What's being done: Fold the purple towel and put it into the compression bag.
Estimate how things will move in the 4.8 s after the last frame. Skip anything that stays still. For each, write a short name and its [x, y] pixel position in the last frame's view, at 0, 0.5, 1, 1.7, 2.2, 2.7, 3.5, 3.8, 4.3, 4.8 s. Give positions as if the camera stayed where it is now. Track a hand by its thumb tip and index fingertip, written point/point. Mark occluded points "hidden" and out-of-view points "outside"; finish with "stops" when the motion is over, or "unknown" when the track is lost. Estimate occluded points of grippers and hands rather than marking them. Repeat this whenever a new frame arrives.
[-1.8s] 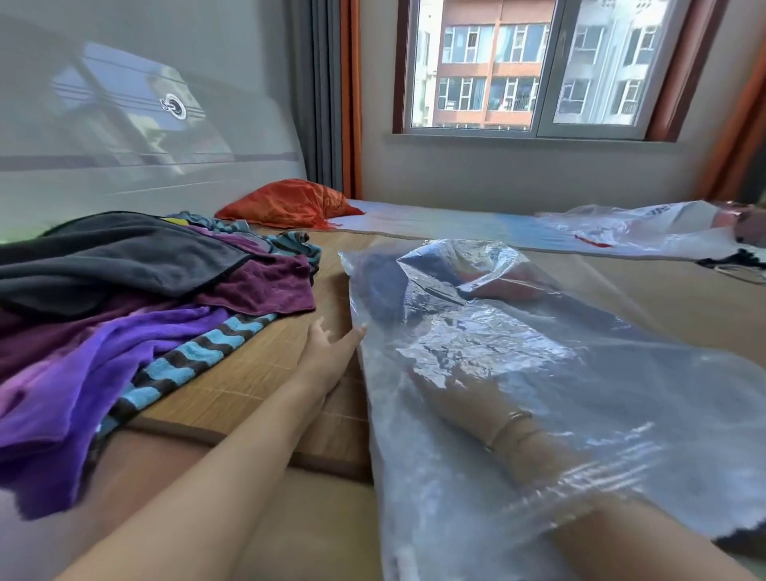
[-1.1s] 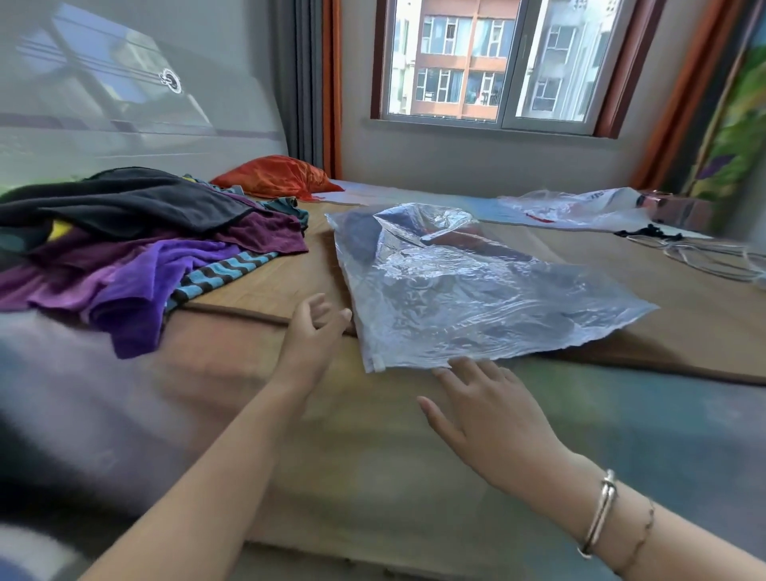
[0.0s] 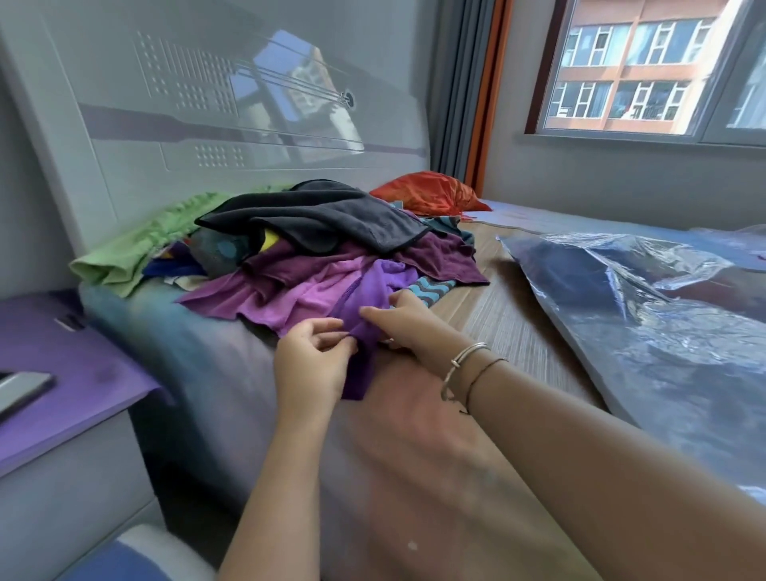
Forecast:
purple patterned towel: [369, 297] [560, 364] [607, 428] [602, 461] [607, 486] [635, 472] outside hidden outside [666, 462]
left hand: [351, 340]/[341, 325] [492, 358]/[468, 362] [577, 411]/[565, 381] [574, 457]/[574, 439] [550, 437]/[566, 394] [621, 427]/[623, 428] outside unknown
right hand: [359, 310]/[371, 311] [615, 364]/[601, 353] [704, 420]/[699, 422] [638, 439]/[611, 402] [614, 438]/[628, 439] [673, 418]/[676, 442] unknown

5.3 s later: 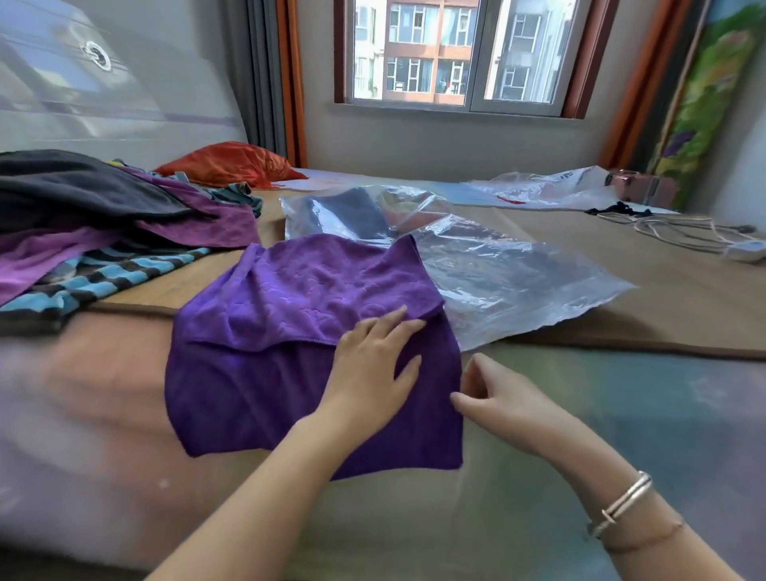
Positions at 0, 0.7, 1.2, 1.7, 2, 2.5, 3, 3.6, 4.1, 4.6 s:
purple patterned towel: [311, 353] [279, 328] [293, 314] [278, 323] [282, 306] [279, 320] [276, 323] [325, 165] [320, 166] [338, 243]
left hand: [419, 349]/[424, 313] [369, 311]/[375, 295] [340, 350]/[346, 324] [339, 345]/[361, 328] [322, 326]/[343, 323] [364, 341]/[356, 338] [356, 346]/[354, 335] [281, 166]/[277, 175] [167, 31]/[182, 51] [241, 151]/[208, 135]
right hand: [448, 393]/[464, 393] [382, 328]/[408, 337] [421, 374]/[374, 370] [374, 324]/[374, 323] [396, 288]/[394, 289] [369, 318]/[365, 317] [364, 322]/[358, 319] outside outside [516, 59]/[499, 64]

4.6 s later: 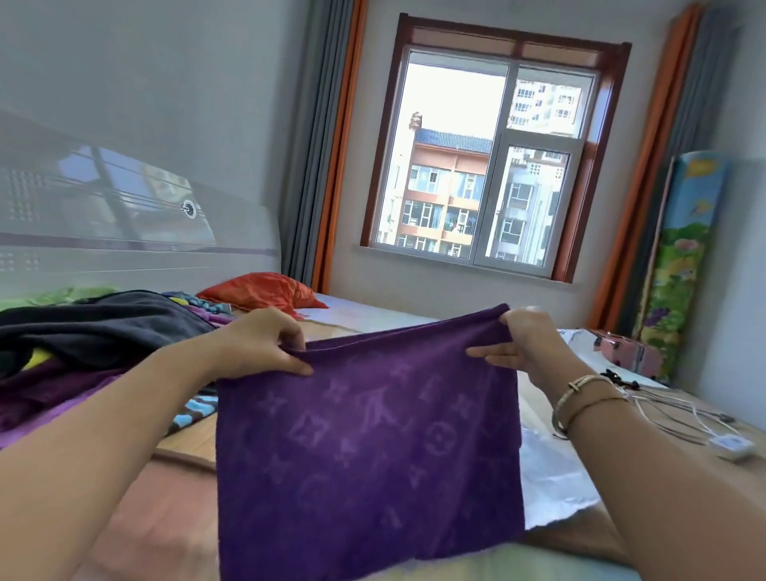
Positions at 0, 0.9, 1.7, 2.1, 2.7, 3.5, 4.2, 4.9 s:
purple patterned towel: [371, 443] [387, 338] [365, 472] [359, 462] [373, 459] [388, 477] [346, 480] [352, 480]
left hand: [315, 370]/[297, 362] [273, 335]/[281, 314] [273, 440]/[278, 436] [285, 421]/[278, 420] [373, 451]/[374, 433] [358, 442]/[358, 448] [318, 446]/[309, 458] [329, 450]/[321, 465]
right hand: [507, 322]/[495, 318] [490, 324]/[484, 322] [466, 436]/[472, 441] [442, 406]/[451, 400] [450, 455]/[461, 465] [397, 411]/[404, 409] [355, 451]/[356, 437] [372, 446]/[368, 428]

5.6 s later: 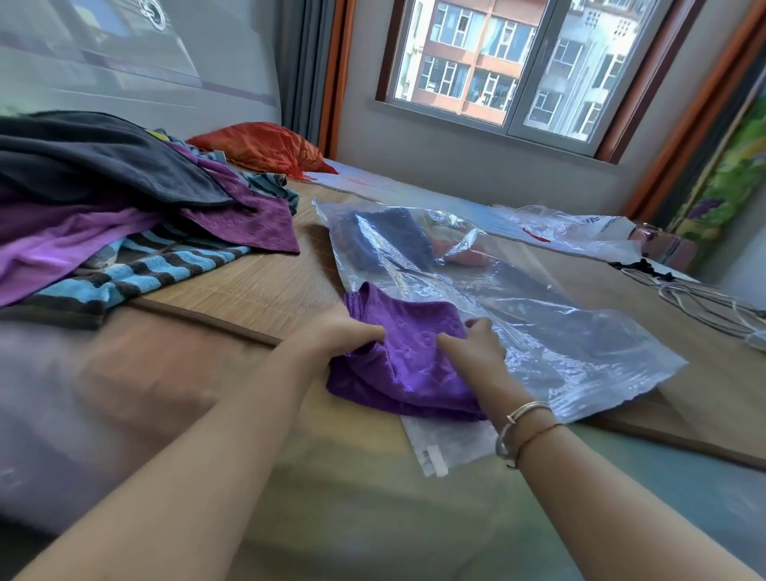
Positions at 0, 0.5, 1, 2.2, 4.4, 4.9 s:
purple patterned towel: [405, 357] [496, 370] [675, 469] [538, 475] [408, 343] [388, 319]
clear plastic compression bag: [485, 317] [485, 317] [463, 314] [507, 320] [477, 367] [480, 368]
left hand: [391, 333]/[371, 339] [450, 343]/[463, 334] [508, 450]/[500, 396] [472, 344]/[464, 356] [365, 319]/[350, 333] [349, 299]/[345, 326]
right hand: [433, 341]/[458, 334] [526, 346]/[518, 337] [697, 412]/[697, 403] [509, 402]/[494, 396] [393, 302]/[385, 287] [378, 275]/[376, 267]

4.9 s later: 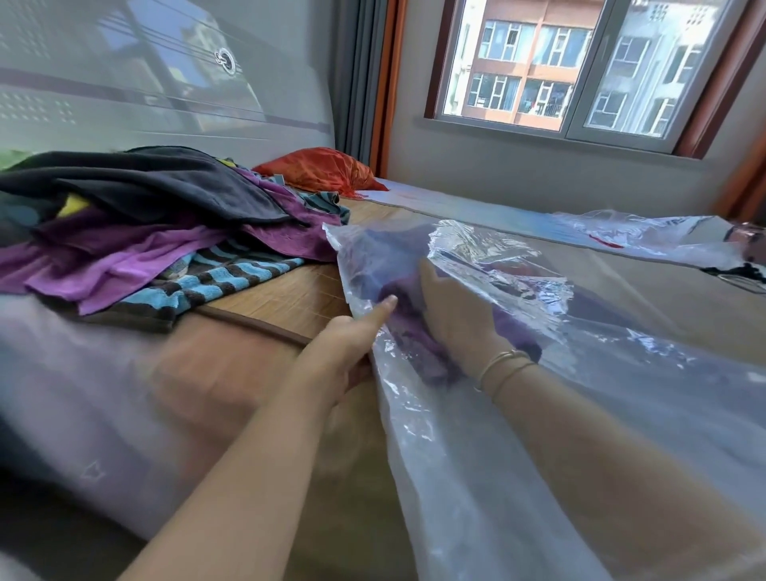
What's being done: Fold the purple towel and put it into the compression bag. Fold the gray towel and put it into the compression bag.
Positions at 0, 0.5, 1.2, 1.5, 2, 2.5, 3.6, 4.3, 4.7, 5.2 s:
purple patterned towel: [443, 326] [419, 270] [410, 268] [417, 253] [417, 253] [417, 253] [417, 253] [417, 253] [417, 253] hidden
clear plastic compression bag: [551, 383] [515, 353] [488, 341] [510, 352] [559, 385] [524, 327] [582, 347] stops
gray towel with yellow backing: [156, 186] [156, 186] [156, 186] [156, 186] [156, 186] [156, 186] [156, 186] [156, 186] [162, 184] [295, 286]
left hand: [401, 304]/[397, 334] [396, 316]/[403, 320] [375, 303]/[381, 316] [375, 312]/[382, 321] [392, 370]/[385, 370] [389, 333]/[374, 327] [236, 302]/[241, 293] [157, 295]/[161, 279] [164, 291]/[170, 272] [340, 337]/[282, 275]
right hand: [431, 280]/[428, 272] [377, 254]/[403, 217] [365, 269]/[381, 236] [388, 295]/[390, 257] [406, 400]/[419, 362] [408, 328]/[410, 304] [338, 309]/[358, 334] [192, 219]/[188, 214] [240, 196]/[233, 207] [348, 261]/[342, 238]

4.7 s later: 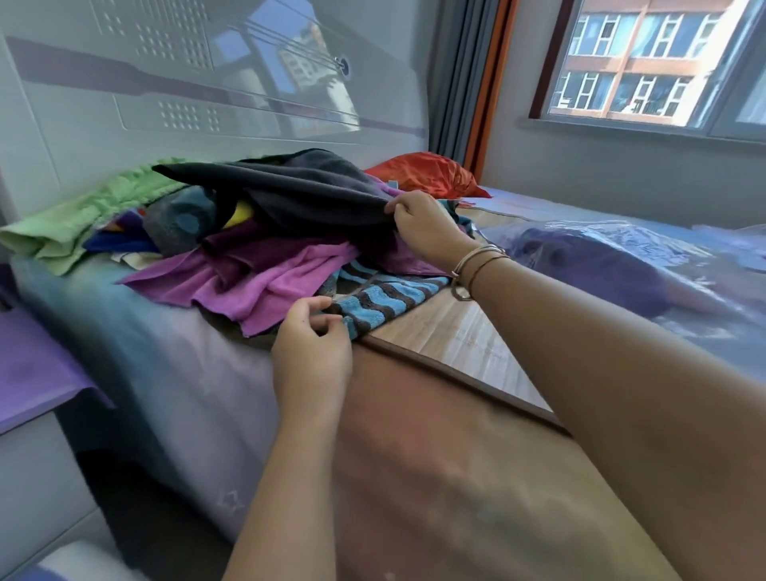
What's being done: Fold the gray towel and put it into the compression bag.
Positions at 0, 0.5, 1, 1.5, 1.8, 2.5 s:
gray towel with yellow backing: [299, 192] [462, 316] [572, 439] [564, 433] [570, 400] [558, 400]
left hand: [331, 318]/[339, 296] [605, 418]/[502, 316] outside/[745, 406] outside/[719, 351] outside outside
right hand: [401, 207]/[387, 219] [633, 309]/[648, 278] outside outside outside outside

